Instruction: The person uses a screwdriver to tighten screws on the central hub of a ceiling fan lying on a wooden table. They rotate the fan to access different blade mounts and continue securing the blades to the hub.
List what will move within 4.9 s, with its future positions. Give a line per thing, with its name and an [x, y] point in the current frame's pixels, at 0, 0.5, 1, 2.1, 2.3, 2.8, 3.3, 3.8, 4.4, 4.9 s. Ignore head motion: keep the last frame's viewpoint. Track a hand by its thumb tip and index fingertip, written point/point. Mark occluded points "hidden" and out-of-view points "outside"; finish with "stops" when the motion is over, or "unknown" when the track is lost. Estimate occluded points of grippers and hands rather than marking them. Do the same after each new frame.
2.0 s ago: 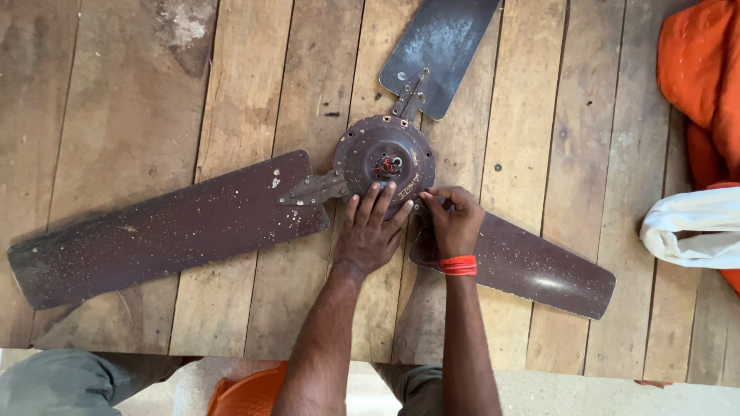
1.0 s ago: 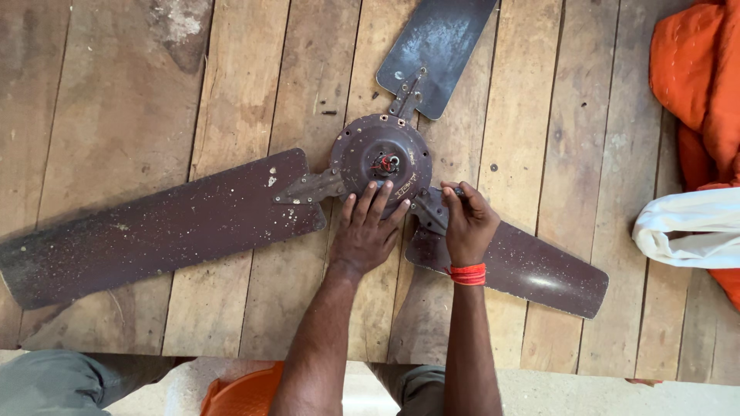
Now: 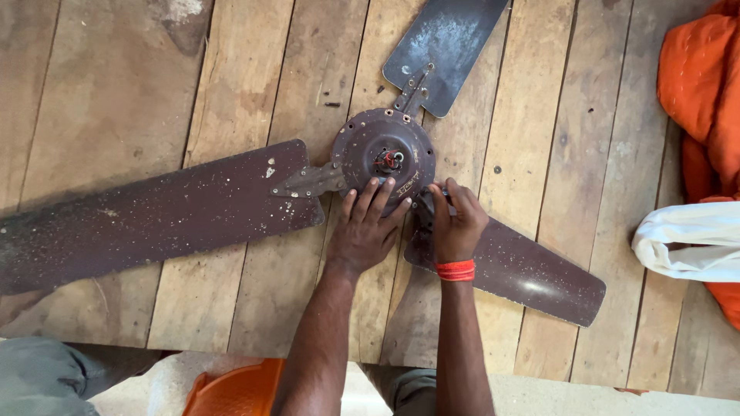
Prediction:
small screwdriver: [443, 194] [438, 196] [435, 195] [438, 193] [438, 191] [441, 191] [439, 193] [430, 201] stops
right hand: [436, 189]/[444, 179] [435, 193]/[443, 185] [438, 193]/[438, 187] [446, 189]/[450, 182] [448, 191]/[446, 180] [445, 192]/[449, 190] [444, 194]/[447, 187] [428, 206]/[431, 195] [428, 210]/[432, 199] [433, 208]/[437, 199]

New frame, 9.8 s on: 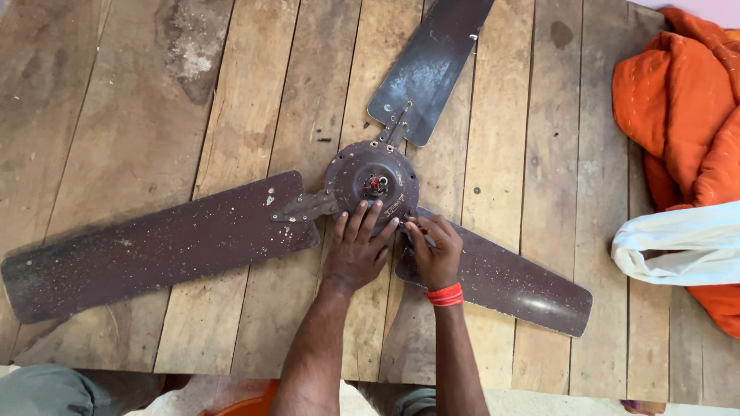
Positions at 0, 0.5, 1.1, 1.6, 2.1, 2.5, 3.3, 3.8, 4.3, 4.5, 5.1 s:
small screwdriver: [414, 223] [414, 219] [414, 222] [411, 220] [419, 230] [419, 220] [430, 212] [425, 208] stops
right hand: [411, 223]/[415, 218] [418, 220]/[415, 208] [419, 222]/[416, 214] [412, 219]/[413, 215] [409, 223]/[412, 215] [416, 218]/[423, 213] [428, 208]/[428, 210] [433, 207]/[429, 200] [429, 203]/[428, 195] [436, 202]/[430, 192] [428, 201]/[428, 196]

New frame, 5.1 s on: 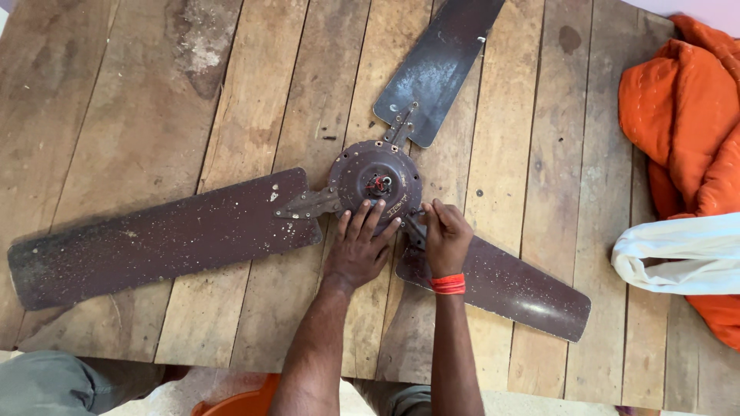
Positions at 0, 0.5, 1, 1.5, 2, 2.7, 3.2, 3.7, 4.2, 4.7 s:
small screwdriver: [421, 213] [422, 216] [424, 216] [423, 216] [410, 218] [367, 237] [334, 188] [312, 144] [343, 107] [377, 103]
left hand: [390, 247]/[398, 219] [389, 245]/[398, 216] [388, 247]/[397, 217] [388, 247]/[397, 217] [390, 248]/[396, 216] [352, 238]/[361, 233] [326, 202]/[329, 190] [313, 149]/[303, 148] [347, 112]/[341, 115] [383, 108]/[367, 106]
right hand: [428, 208]/[429, 202] [427, 218]/[429, 213] [423, 210]/[430, 210] [425, 210]/[433, 224] [413, 223]/[419, 231] [372, 239]/[381, 235] [323, 246]/[360, 237] [319, 241]/[359, 231] stops

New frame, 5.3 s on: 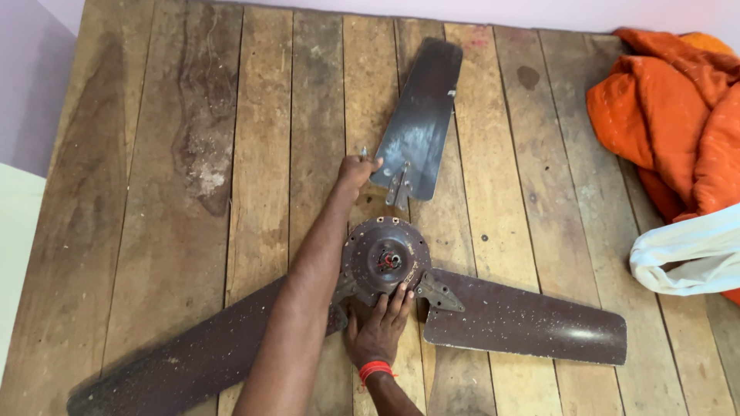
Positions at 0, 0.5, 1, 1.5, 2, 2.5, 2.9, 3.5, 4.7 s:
small screwdriver: [363, 154] [347, 161] [347, 171] [327, 178] [327, 175] hidden hidden hidden [276, 216]
dark bluish fan blade: [419, 119] [395, 110] [393, 119] stops
left hand: [383, 160]/[374, 167] [369, 165]/[361, 175] [368, 174]/[361, 183] [337, 174]/[342, 187] [328, 177]/[313, 150] [371, 211]/[357, 196] [370, 201]/[363, 194] [317, 223]/[317, 218] [325, 229]/[327, 223]

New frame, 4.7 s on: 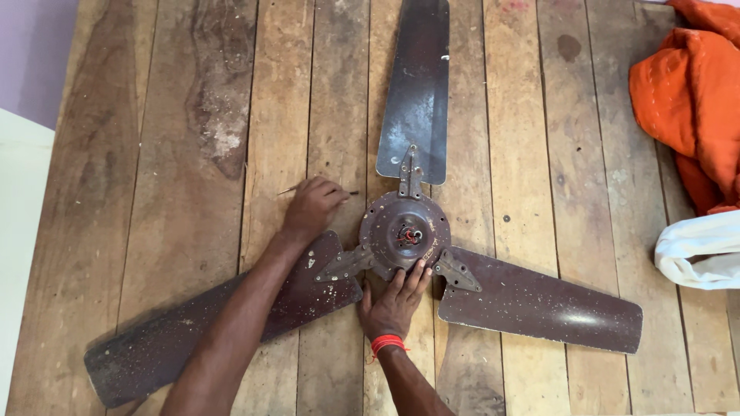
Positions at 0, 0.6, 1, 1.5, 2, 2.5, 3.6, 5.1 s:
small dark screw: [354, 193] [400, 191] [400, 192] [401, 192] hidden hidden hidden hidden
left hand: [344, 202]/[345, 197] [401, 190]/[404, 188] [395, 188]/[402, 188] [400, 192]/[403, 189] [401, 191]/[403, 187] [403, 195]/[410, 186] [365, 216]/[389, 187] [376, 194]/[386, 169]

